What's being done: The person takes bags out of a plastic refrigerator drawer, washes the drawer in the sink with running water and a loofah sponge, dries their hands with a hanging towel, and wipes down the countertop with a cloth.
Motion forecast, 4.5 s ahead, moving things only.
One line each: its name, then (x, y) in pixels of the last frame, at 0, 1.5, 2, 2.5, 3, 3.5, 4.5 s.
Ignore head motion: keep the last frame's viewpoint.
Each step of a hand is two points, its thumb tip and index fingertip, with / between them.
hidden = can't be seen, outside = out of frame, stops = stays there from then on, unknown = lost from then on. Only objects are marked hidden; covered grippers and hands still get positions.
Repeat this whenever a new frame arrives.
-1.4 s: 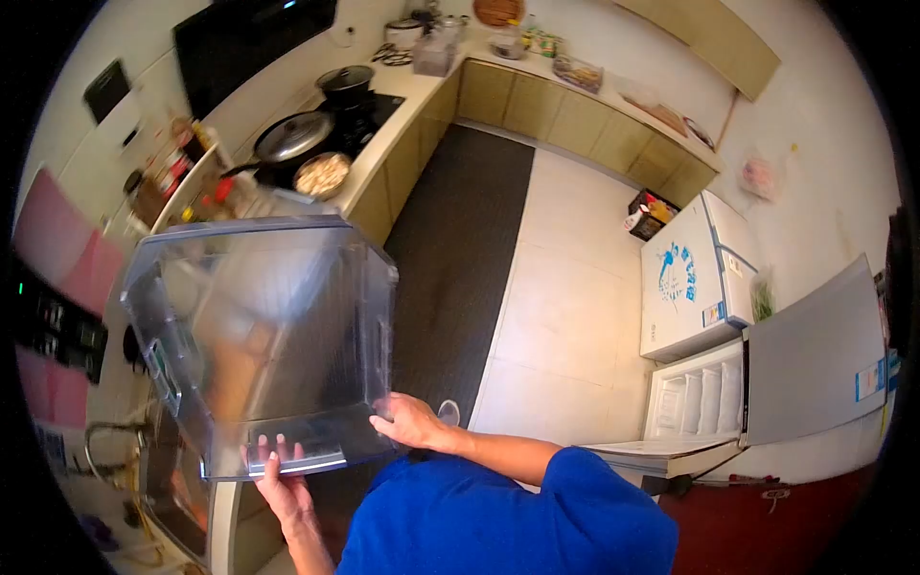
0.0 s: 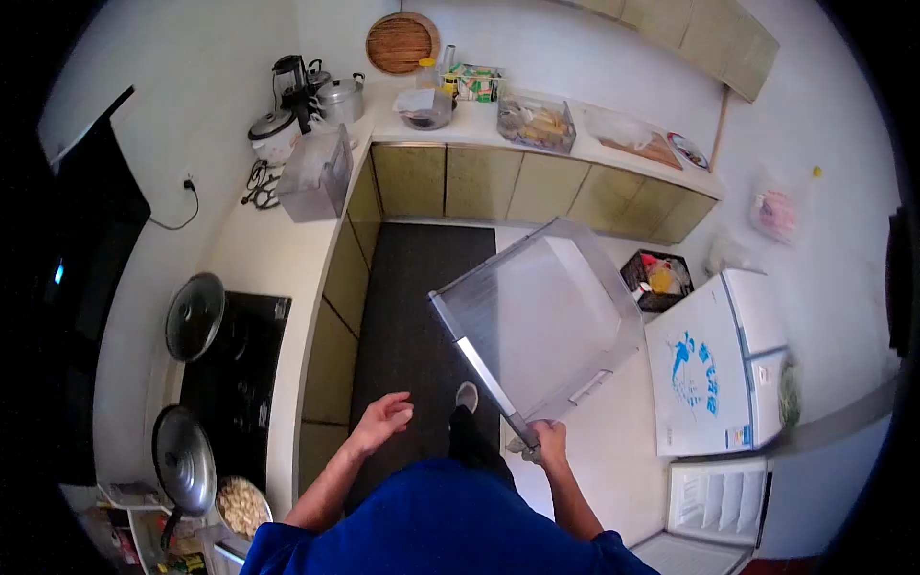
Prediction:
large clear plastic refrigerator drawer: (538, 325) (530, 101) (523, 97) (514, 97) stops
gray-green cleaning cloth: (523, 447) (493, 128) (509, 126) (501, 138) (458, 138) (399, 148) (343, 138)
left hand: (408, 413)/(407, 395) (376, 214)/(377, 217) (382, 213)/(382, 219) (388, 234)/(388, 237) (370, 256)/(371, 261) (357, 289)/(358, 291) (309, 168)/(308, 165)
right hand: (535, 426)/(527, 430) (498, 116)/(501, 121) (517, 106)/(510, 118) (503, 123)/(498, 128) (456, 123)/(452, 130) (390, 139)/(392, 144) (343, 142)/(327, 139)

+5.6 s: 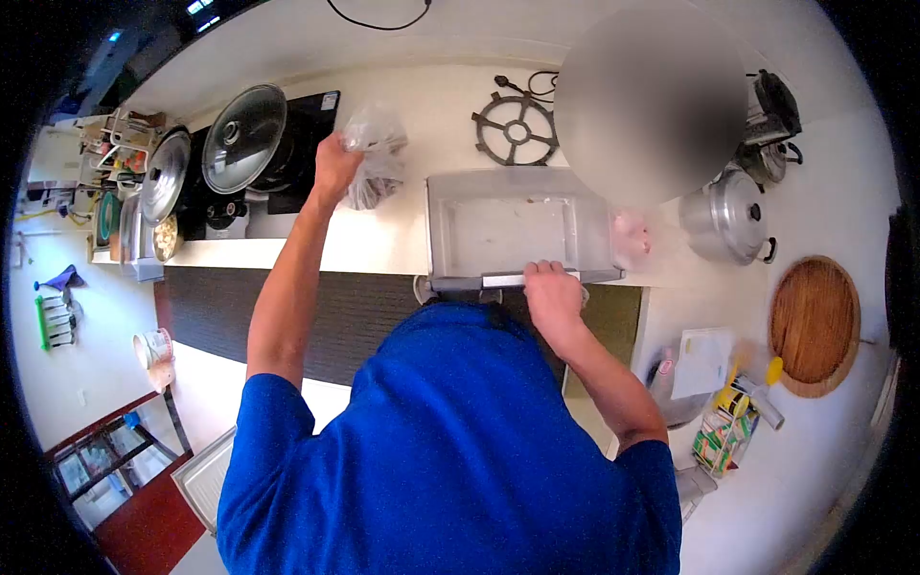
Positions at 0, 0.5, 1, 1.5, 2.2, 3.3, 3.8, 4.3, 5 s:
clear plastic refrigerator drawer with silver handle: (517, 230) (520, 228) (492, 243) (338, 313) (231, 389) (129, 351) (101, 327) (77, 294) (78, 254)
clear plastic bag of brown food: (372, 158) (387, 182) (385, 192) (385, 192) (385, 192) (385, 192) (385, 192) hidden hidden
gray-green cleaning cloth: (581, 299) hidden hidden hidden hidden hidden hidden (76, 292) (75, 262)
left hand: (360, 151)/(360, 139) (375, 177)/(363, 169) (375, 286)/(390, 283) (257, 378)/(269, 355) (222, 465)/(228, 442) (123, 406)/(116, 415) (90, 355)/(83, 348) (65, 314)/(61, 309) (60, 266)/(59, 257)
right hand: (535, 282)/(536, 278) (532, 276)/(534, 275) (544, 285)/(546, 281) (358, 380)/(356, 379) (216, 419)/(215, 419) (117, 361)/(115, 359) (97, 331)/(95, 329) (76, 289)/(73, 285) (75, 257)/(75, 253)

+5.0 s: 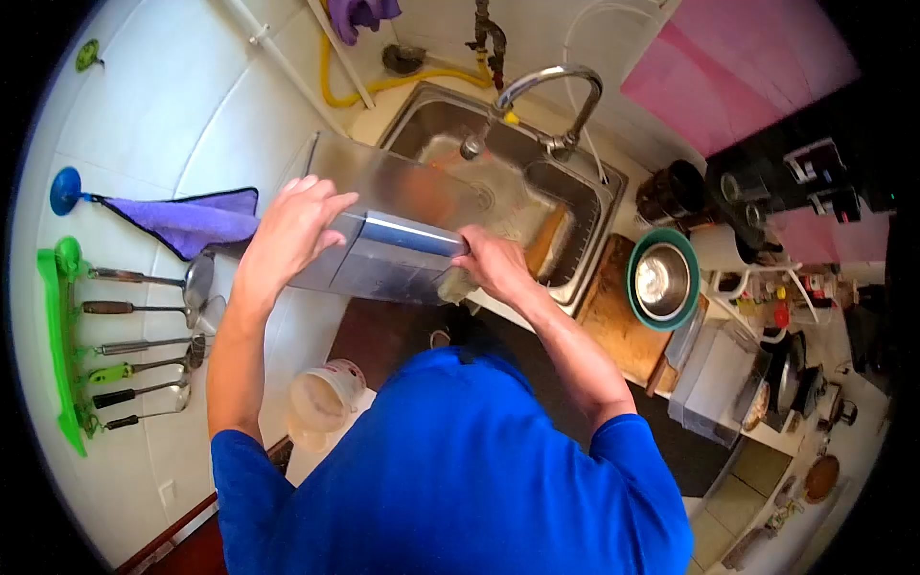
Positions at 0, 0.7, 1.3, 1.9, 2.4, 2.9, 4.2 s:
clear plastic refrigerator drawer with silver handle: (391, 223) (436, 146) (433, 138) (434, 148) (422, 147) (424, 151) (416, 141)
gray-green cleaning cloth: (456, 285) (497, 247) (525, 221) (513, 243) (511, 259) (592, 307) (598, 314)
tan loofah sponge: (545, 239) (545, 239) (545, 239) (545, 239) (545, 239) (545, 239) (389, 186)
chrome faucet handle: (555, 147) (555, 147) (554, 171) hidden hidden (552, 143) (552, 143)
left hand: (337, 241)/(353, 196) (377, 177)/(381, 155) (390, 168)/(395, 166) (392, 180)/(397, 177) (374, 180)/(376, 171) stops
right hand: (458, 265)/(465, 250) (462, 209)/(469, 199) (540, 165)/(551, 156) (508, 192)/(517, 194) (517, 208)/(517, 213) (616, 278)/(621, 285) (394, 175)/(397, 168)

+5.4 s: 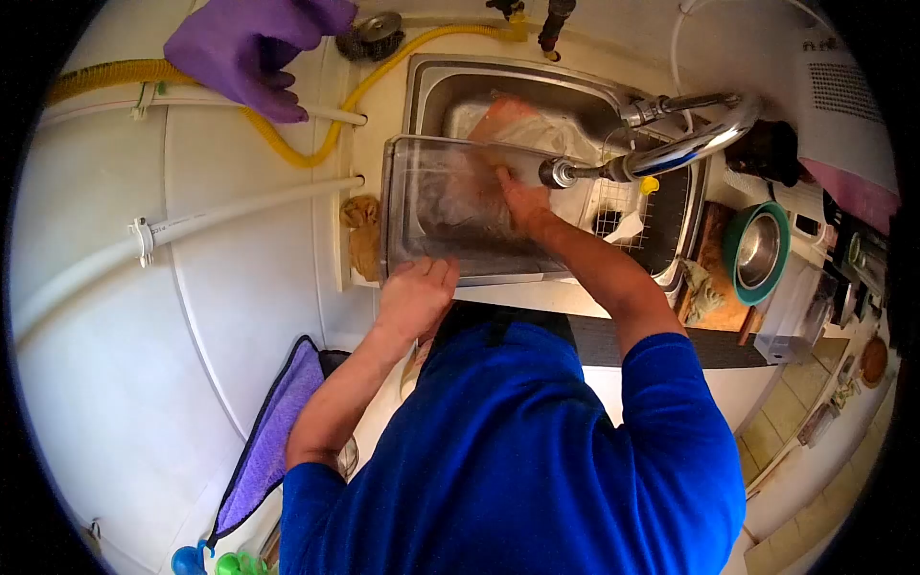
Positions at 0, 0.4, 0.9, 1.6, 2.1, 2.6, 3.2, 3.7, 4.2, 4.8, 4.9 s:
clear plastic refrigerator drawer with silver handle: (479, 206) (479, 212) (474, 216) (476, 163) (499, 145) (501, 145) (503, 156) (511, 188) (490, 202) (476, 206) (479, 208)
tan loofah sponge: (500, 170) (415, 217) (507, 177) (628, 225) (644, 267) (646, 279) (664, 274) (620, 272) (543, 218) (445, 260) (465, 252)
left hand: (442, 283)/(447, 267) (454, 293)/(459, 273) (461, 298)/(464, 272) (495, 229)/(492, 214) (537, 214)/(536, 200) (543, 222)/(540, 210) (523, 225)/(521, 216) (481, 261)/(475, 247) (479, 281)/(485, 261) (488, 292)/(490, 278) (490, 292)/(492, 278)
right hand: (510, 210)/(502, 179) (421, 235)/(407, 211) (512, 203)/(508, 188) (528, 247)/(528, 210) (525, 243)/(534, 218) (526, 245)/(535, 220) (537, 256)/(540, 229) (553, 253)/(546, 237) (534, 202)/(533, 193) (464, 259)/(445, 250) (491, 246)/(474, 237)

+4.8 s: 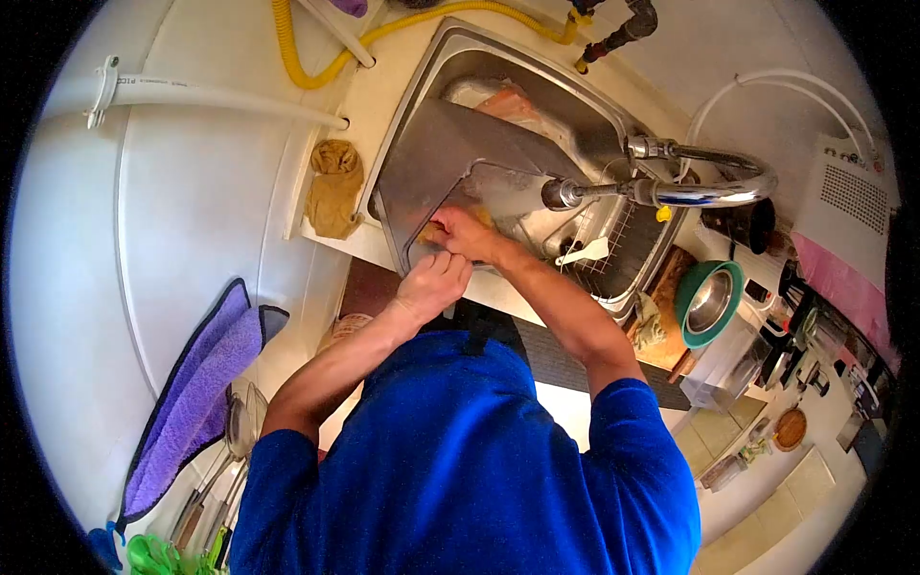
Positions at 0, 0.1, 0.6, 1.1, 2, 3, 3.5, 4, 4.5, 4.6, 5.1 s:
clear plastic refrigerator drawer with silver handle: (467, 184) (470, 187) (470, 188) (480, 196) (493, 194) (497, 195) (501, 194) (498, 191) (501, 180) (499, 180) (495, 161)
tan loofah sponge: (448, 227) (458, 225) (501, 225) (453, 230) (459, 219) (461, 200) (467, 191) (475, 179) (485, 165) (513, 174) (558, 189)
left hand: (455, 276)/(461, 262) (458, 276)/(464, 262) (462, 273)/(463, 270) (464, 277)/(468, 272) (472, 271)/(474, 269) (473, 269)/(477, 266) (471, 261)/(477, 246) (465, 256)/(475, 239) (469, 245)/(478, 232) (467, 247)/(475, 236) (503, 231)/(505, 231)
right hand: (435, 236)/(418, 221) (463, 230)/(448, 216) (509, 232)/(500, 221) (452, 231)/(435, 218) (464, 224)/(457, 215) (474, 206)/(477, 202) (520, 216)/(520, 207) (474, 208)/(472, 199) (490, 168)/(495, 152) (498, 175)/(513, 162) (565, 195)/(561, 178)

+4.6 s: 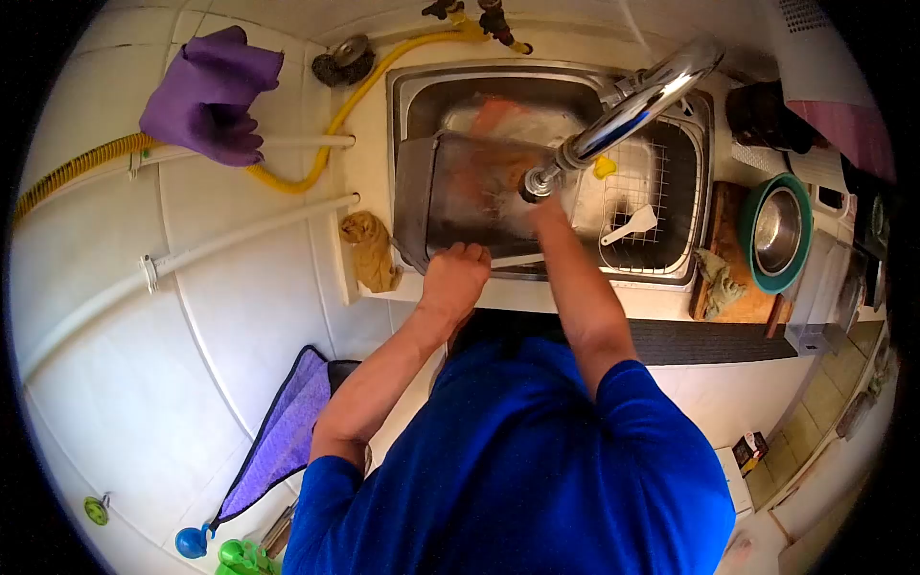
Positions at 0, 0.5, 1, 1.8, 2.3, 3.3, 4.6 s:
clear plastic refrigerator drawer with silver handle: (480, 198) (470, 183) (441, 161) (434, 188) (444, 209) (462, 265) (524, 196)
tan loofah sponge: (520, 178) (556, 178) (537, 252) (529, 287) (598, 131) (616, 153) (653, 178)
left hand: (473, 270)/(479, 257) (491, 247)/(496, 245) (498, 203)/(493, 195) (488, 213)/(494, 188) (473, 267)/(461, 233) (471, 227)/(417, 212) (503, 147)/(480, 163)
right hand: (506, 185)/(515, 167) (565, 181)/(556, 165) (513, 231)/(520, 201) (507, 255)/(509, 235) (599, 147)/(599, 106) (599, 185)/(609, 155) (649, 166)/(663, 142)

